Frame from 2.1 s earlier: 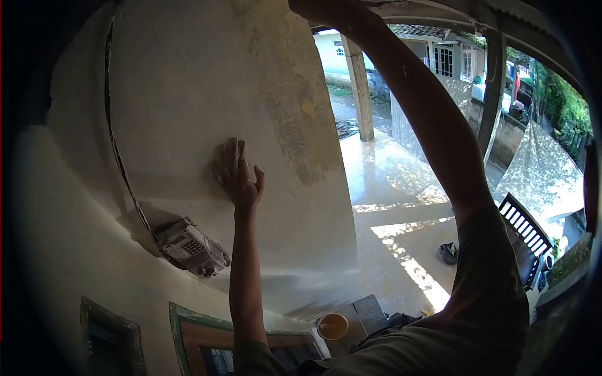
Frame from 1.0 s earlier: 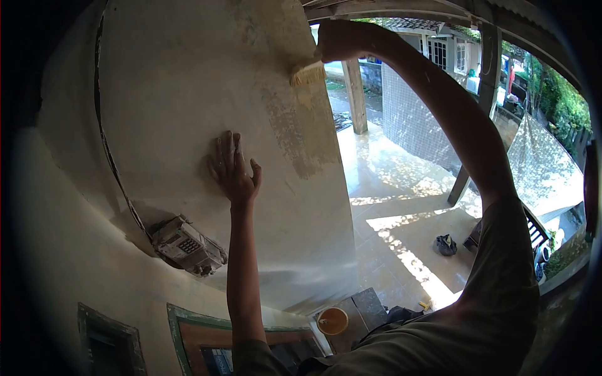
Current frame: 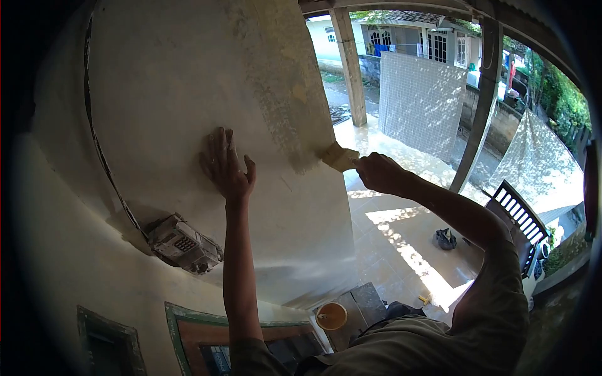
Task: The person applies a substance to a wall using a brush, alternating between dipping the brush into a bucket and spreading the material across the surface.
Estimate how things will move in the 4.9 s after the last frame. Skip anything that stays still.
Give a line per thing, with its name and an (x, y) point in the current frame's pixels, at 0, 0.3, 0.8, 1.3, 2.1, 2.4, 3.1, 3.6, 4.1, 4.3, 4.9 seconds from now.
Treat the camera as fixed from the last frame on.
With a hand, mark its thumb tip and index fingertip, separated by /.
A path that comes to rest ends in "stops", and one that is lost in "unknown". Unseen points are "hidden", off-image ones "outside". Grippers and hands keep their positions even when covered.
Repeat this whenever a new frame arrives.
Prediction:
wide paintbrush: (342, 159) (338, 132) (308, 56) (307, 60) (306, 66) (311, 85) (321, 126) (343, 43) outside (301, 2) (319, 35)
right hand: (360, 171)/(359, 167) (368, 137)/(358, 131) (324, 44)/(313, 35) outside (318, 52)/(320, 51) outside (339, 151)/(334, 133) (371, 63)/(362, 38) (335, 4)/outside (335, 7)/(328, 4) (344, 45)/(337, 39)

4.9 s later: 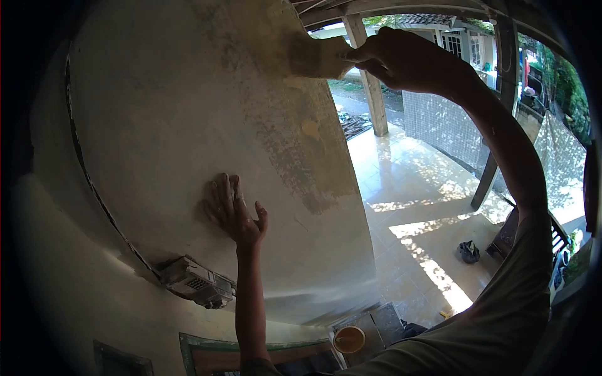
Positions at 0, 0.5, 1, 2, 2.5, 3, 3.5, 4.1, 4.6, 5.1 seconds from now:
wide paintbrush: (328, 57) (351, 134) (292, 28) (315, 98) (323, 126) (340, 168) (342, 188) (344, 204) (372, 308) (354, 330)
right hand: (360, 69)/(351, 60) (385, 146)/(377, 142) (336, 56)/(327, 40) unknown

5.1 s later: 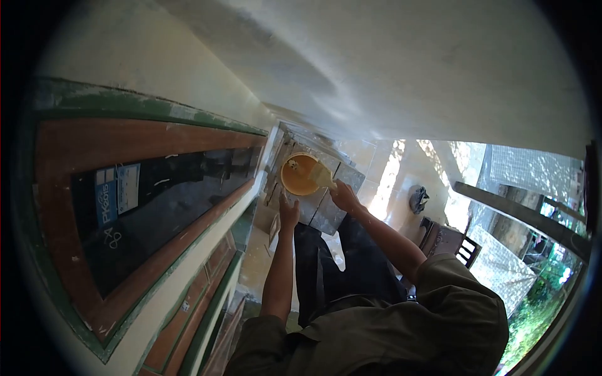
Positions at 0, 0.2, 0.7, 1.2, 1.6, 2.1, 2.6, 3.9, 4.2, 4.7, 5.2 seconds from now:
wide paintbrush: (324, 178) (313, 176) (297, 180) (295, 176) (294, 175) (307, 182) (323, 186) stops
right hand: (330, 190)/(332, 182) (323, 186)/(323, 181) (302, 190)/(303, 186) (298, 187)/(295, 177) (299, 186)/(297, 180) (318, 191)/(318, 184) (336, 199)/(335, 192) stops

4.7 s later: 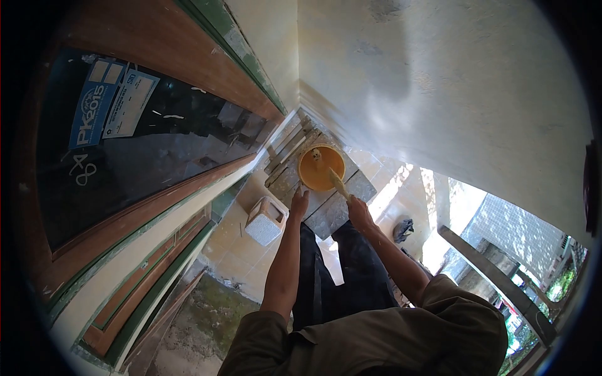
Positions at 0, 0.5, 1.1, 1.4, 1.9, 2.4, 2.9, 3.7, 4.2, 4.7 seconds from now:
wide paintbrush: (339, 184) (340, 185) (351, 206) (376, 231) hidden hidden hidden hidden hidden hidden
left hand: (308, 190)/(300, 182) (308, 190)/(301, 182) (288, 187)/(284, 176) (298, 170)/(309, 156) unknown
right hand: (348, 203)/(349, 201) (350, 204)/(349, 203) (366, 223)/(364, 226) (392, 258)/(385, 261) unknown

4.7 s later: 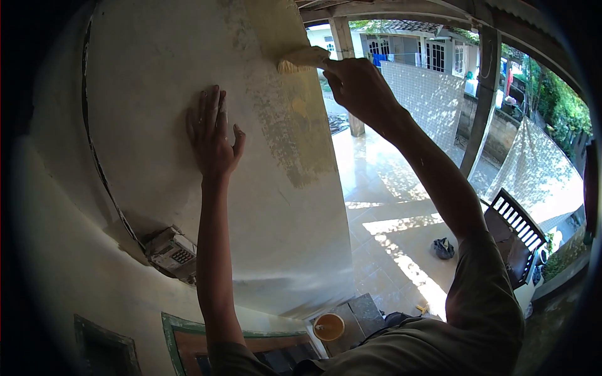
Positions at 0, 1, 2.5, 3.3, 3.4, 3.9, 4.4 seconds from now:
wide paintbrush: (309, 57) (333, 167) (344, 185) (341, 144) (342, 160) (337, 105) (329, 91)
right hand: (329, 76)/(326, 71) (353, 184)/(346, 172) (363, 197)/(356, 188) (357, 169)/(356, 141) (361, 184)/(358, 163) (353, 109)/(355, 110) (349, 126)/(339, 107)

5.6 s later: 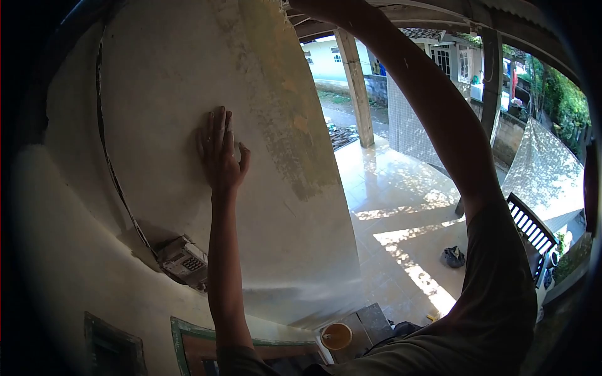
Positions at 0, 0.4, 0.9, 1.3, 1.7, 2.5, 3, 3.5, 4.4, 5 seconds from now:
wide paintbrush: hidden (306, 100) (318, 163) (307, 122) (296, 85) (298, 133) (303, 68) (308, 12) (316, 26) (305, 70)
right hand: outside (331, 123)/(322, 115) (340, 163)/(335, 156) unknown

